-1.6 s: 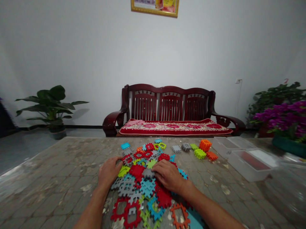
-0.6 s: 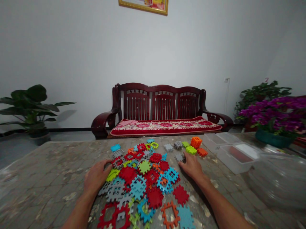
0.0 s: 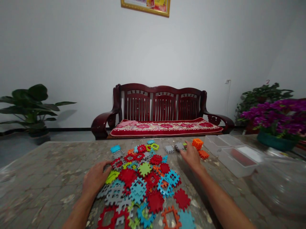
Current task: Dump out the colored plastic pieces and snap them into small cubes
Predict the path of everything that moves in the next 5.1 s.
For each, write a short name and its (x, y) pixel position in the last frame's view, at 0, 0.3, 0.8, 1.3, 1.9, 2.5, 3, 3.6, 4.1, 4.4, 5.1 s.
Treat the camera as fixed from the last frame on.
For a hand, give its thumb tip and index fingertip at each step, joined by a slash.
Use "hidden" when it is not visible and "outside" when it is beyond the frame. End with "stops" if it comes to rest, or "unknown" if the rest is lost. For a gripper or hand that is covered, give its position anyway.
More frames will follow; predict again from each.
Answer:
light gray plastic tile: hidden hidden (149, 154) (147, 155) (177, 160) (178, 160) (169, 147) stops
dark gray plastic tile: hidden hidden hidden hidden hidden hidden hidden hidden (149, 151) (167, 150) (181, 162)
right hand: (183, 150)/(185, 142) (182, 147)/(184, 140) (152, 156)/(147, 153) (145, 160)/(144, 151) (180, 165)/(177, 152) (181, 163)/(182, 153) (172, 149)/(174, 141) (152, 156)/(150, 152) (149, 156)/(146, 152) (165, 150)/(163, 148) (183, 166)/(183, 156)

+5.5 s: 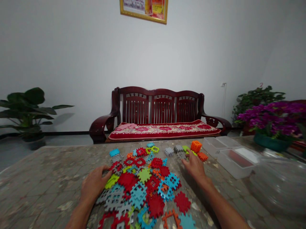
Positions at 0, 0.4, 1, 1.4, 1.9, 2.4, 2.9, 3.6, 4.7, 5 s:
dark gray plastic tile: (185, 158) (179, 147) (178, 148) (178, 148) (178, 148) (178, 148) (178, 148) (178, 148) hidden hidden
gray lattice plastic tile: hidden hidden hidden hidden hidden (149, 156) (168, 161) (166, 160) (167, 151) (167, 151)
right hand: (183, 159)/(185, 150) (181, 147)/(184, 141) (158, 160)/(153, 157) (152, 158)/(148, 158) (151, 161)/(147, 161) (150, 161)/(148, 160) (169, 165)/(165, 166) (163, 162)/(162, 159) (165, 151)/(170, 145) (165, 152)/(169, 143)

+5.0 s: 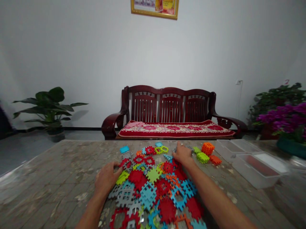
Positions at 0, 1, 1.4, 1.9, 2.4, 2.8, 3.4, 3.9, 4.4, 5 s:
right hand: (174, 153)/(178, 143) (177, 155)/(180, 145) (175, 153)/(179, 143) (173, 151)/(179, 142) (177, 154)/(178, 145) (183, 157)/(172, 147) (181, 152)/(175, 144) (181, 155)/(172, 152) (182, 155)/(175, 151) (182, 159)/(173, 149)

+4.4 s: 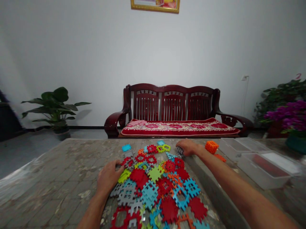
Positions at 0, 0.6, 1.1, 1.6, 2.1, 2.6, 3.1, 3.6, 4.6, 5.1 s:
gray four-pane window tile: (127, 193) (127, 193) (127, 193) (127, 193) (127, 193) (127, 193) (127, 193) (127, 193) (129, 188) (128, 186)
left hand: (122, 166)/(121, 165) (121, 166)/(121, 166) (122, 166)/(121, 165) (122, 166)/(122, 165) (122, 165)/(121, 165) (122, 166)/(122, 166) (122, 166)/(121, 165) (120, 162)/(121, 160) (127, 194)/(130, 183) (123, 179)/(127, 172)
right hand: (184, 153)/(177, 149) (185, 157)/(175, 148) (188, 155)/(184, 144) (188, 163)/(183, 150) (201, 153)/(194, 139) (195, 151)/(185, 144) (196, 154)/(184, 144) (184, 172)/(180, 164) (184, 167)/(180, 167) (186, 169)/(180, 168)

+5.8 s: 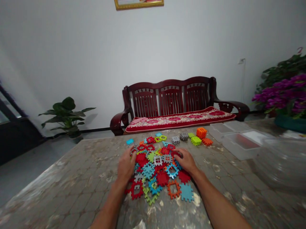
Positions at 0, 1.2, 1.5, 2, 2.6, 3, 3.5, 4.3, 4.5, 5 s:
gray four-pane window tile: (158, 160) (158, 160) (158, 160) (158, 160) (158, 161) (159, 160) (190, 150) (191, 152) (185, 143) (176, 139)
left hand: (135, 153)/(135, 147) (122, 161)/(124, 159) stops
right hand: (175, 156)/(172, 152) (188, 138)/(186, 131) (188, 137)/(185, 129) (180, 141)/(176, 133) (160, 166)/(156, 153) (160, 164)/(155, 158) (195, 152)/(189, 147) (194, 155)/(189, 149) (189, 148)/(183, 139) (181, 141)/(173, 133)

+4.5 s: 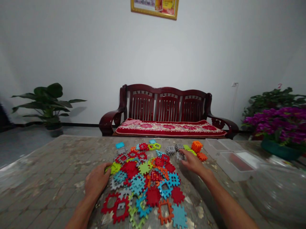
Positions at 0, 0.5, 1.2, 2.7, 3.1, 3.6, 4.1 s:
gray four-pane window tile: (180, 155) (170, 149) stops
orange plastic frame tile: hidden hidden hidden (167, 160) (190, 166) (189, 165) (201, 154)
right hand: (183, 162)/(178, 151) (175, 152)/(168, 142) (175, 153)/(166, 143) (169, 158)/(167, 158) (194, 167)/(190, 165) (192, 169)/(192, 162) (200, 149)/(204, 144)

